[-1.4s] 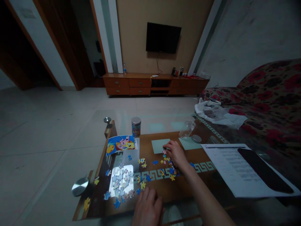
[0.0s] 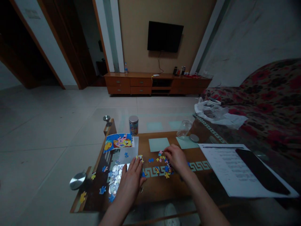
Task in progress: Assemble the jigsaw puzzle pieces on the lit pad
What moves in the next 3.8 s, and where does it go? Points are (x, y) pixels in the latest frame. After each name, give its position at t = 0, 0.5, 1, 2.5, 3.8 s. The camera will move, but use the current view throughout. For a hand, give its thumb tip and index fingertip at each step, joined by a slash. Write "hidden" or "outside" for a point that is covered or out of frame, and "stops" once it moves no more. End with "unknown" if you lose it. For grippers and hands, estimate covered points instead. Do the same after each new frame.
yellow jigsaw piece: (157, 170) (157, 170) (156, 170) (138, 166) (139, 166)
left hand: (138, 175)/(143, 163) (141, 176)/(145, 165) (144, 182)/(150, 176) (138, 165)/(139, 163) (136, 169)/(139, 165)
right hand: (167, 152)/(165, 153) (158, 160)/(157, 160) (159, 171)/(155, 167) (139, 169)/(140, 165) (139, 166)/(141, 167)

